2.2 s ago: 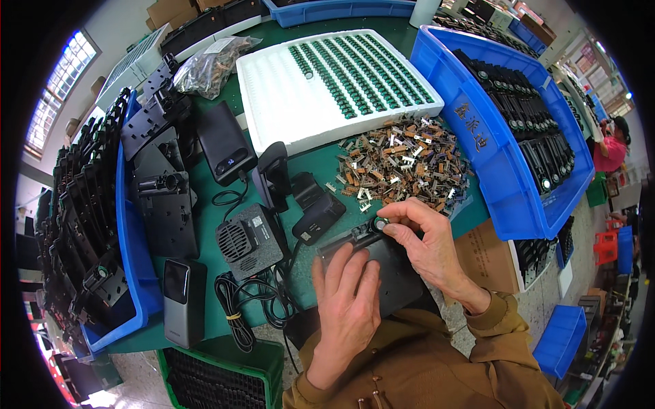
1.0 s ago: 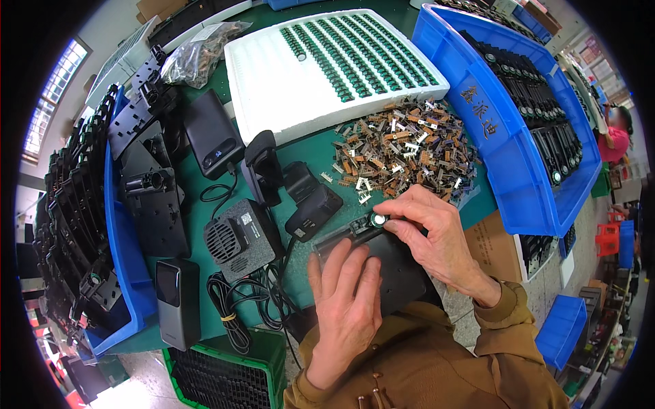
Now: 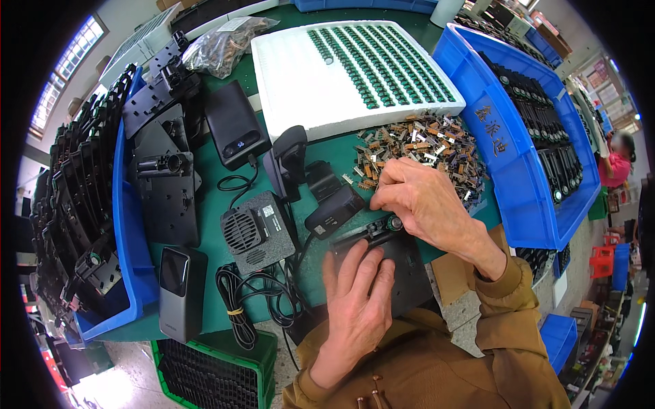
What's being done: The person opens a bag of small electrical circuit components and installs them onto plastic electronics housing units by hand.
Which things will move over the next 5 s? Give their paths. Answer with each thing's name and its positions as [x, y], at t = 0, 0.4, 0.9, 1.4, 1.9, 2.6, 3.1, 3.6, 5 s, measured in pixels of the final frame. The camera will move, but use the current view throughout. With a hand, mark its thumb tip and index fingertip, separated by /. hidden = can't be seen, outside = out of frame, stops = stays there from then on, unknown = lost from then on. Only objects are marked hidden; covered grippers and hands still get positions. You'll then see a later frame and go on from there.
small brown and metal slide switch: hidden [371, 203] [397, 194] [414, 251] [413, 254] [410, 257] stops
right hand: [394, 206]/[384, 200] [391, 211]/[383, 202] [403, 205]/[404, 195] [421, 258]/[415, 245] [422, 260]/[418, 249] [419, 261]/[415, 251] [425, 266]/[414, 256] [417, 268]/[414, 254] [409, 236]/[389, 215]

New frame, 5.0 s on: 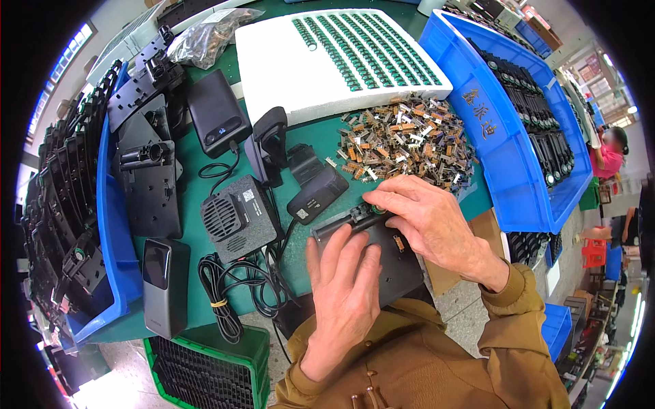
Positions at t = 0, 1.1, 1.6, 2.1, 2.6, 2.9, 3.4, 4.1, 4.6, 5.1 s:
black plastic housing plate: [377, 260] [480, 228] [546, 103] [512, 100] [499, 101] [495, 100] [519, 111] hidden hidden hidden
black plastic housing plate: [152, 191] [152, 191] [152, 191] [152, 191] [152, 191] [152, 191] [152, 191] [152, 191] [158, 189] [147, 168]
round green and silver component: [379, 208] [503, 176] [569, 106] hidden hidden hidden hidden hidden hidden hidden
small brown and metal slide switch: [399, 243] [501, 224] [555, 120] [517, 116] [497, 121] [492, 124] hidden hidden hidden hidden
left hand: [373, 270]/[373, 251] [380, 306]/[335, 237] [386, 292]/[347, 234] [385, 284]/[345, 233] [382, 284]/[345, 235] [383, 284]/[348, 236] [395, 278]/[361, 237] [404, 268]/[382, 238] stops
right hand: [398, 220]/[377, 198] [502, 197]/[510, 170] [568, 115]/[569, 104] [534, 114]/[538, 110] [516, 122]/[523, 116] [509, 123]/[518, 115] [540, 113]/[548, 99] [205, 146]/[205, 123] [177, 155]/[187, 131] [153, 126]/[162, 103]

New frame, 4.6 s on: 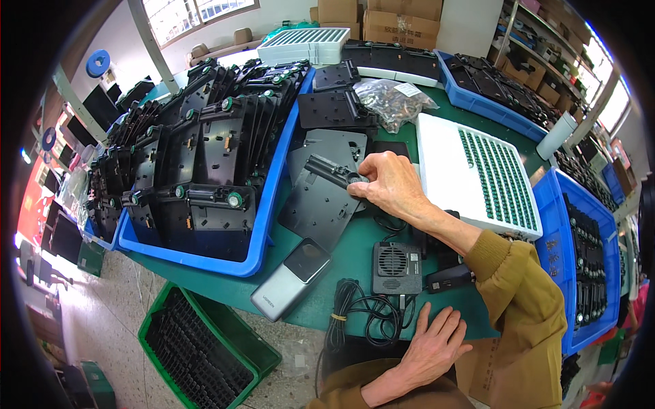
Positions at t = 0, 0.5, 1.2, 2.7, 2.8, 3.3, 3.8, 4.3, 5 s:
black plastic housing plate: [321, 202] [343, 187] [488, 319] [450, 332] stops
round green and silver component: hidden hidden hidden [466, 162] [465, 160] [481, 145] [475, 294] [467, 298] [469, 297]
left hand: [466, 349]/[463, 323] [463, 350]/[461, 325] [438, 335]/[442, 333] [446, 340]/[452, 321] unknown
right hand: [355, 190]/[366, 176] [369, 163]/[374, 147] [512, 288]/[506, 274] [471, 170]/[466, 164] [471, 167]/[467, 162] [478, 151]/[480, 144] [476, 299]/[476, 287] [470, 308]/[471, 295] [480, 303]/[478, 293]

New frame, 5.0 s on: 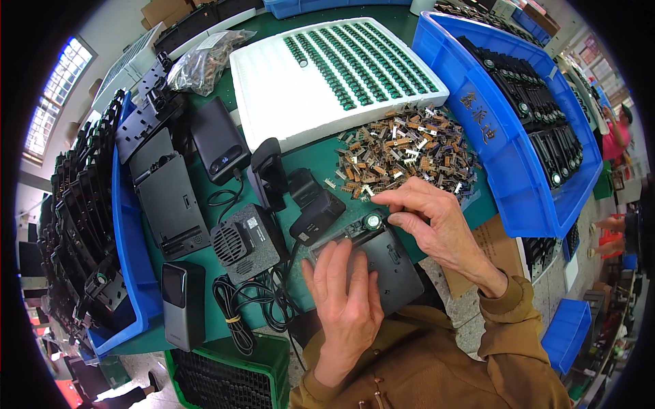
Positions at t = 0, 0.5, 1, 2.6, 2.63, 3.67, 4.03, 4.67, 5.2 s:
small brown and metal slide switch: hidden hidden hidden hidden hidden hidden [339, 176] [396, 244] [400, 249]
right hand: [392, 219]/[383, 208] [384, 225]/[379, 218] [391, 224]/[381, 211] [386, 227]/[379, 216] [386, 227]/[379, 216] [339, 187]/[338, 180] [350, 181]/[351, 171] [406, 246]/[393, 237] [407, 250]/[397, 242]

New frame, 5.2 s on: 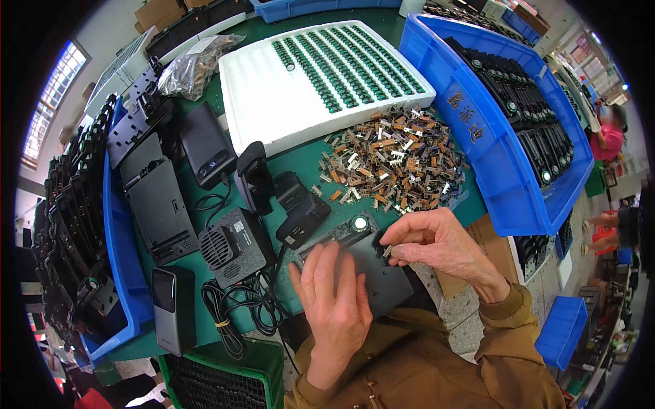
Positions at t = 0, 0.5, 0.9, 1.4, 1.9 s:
right hand: [395, 251]/[384, 244] [395, 258]/[389, 250] [400, 257]/[398, 250] [393, 262]/[396, 261] [386, 267]/[393, 267]

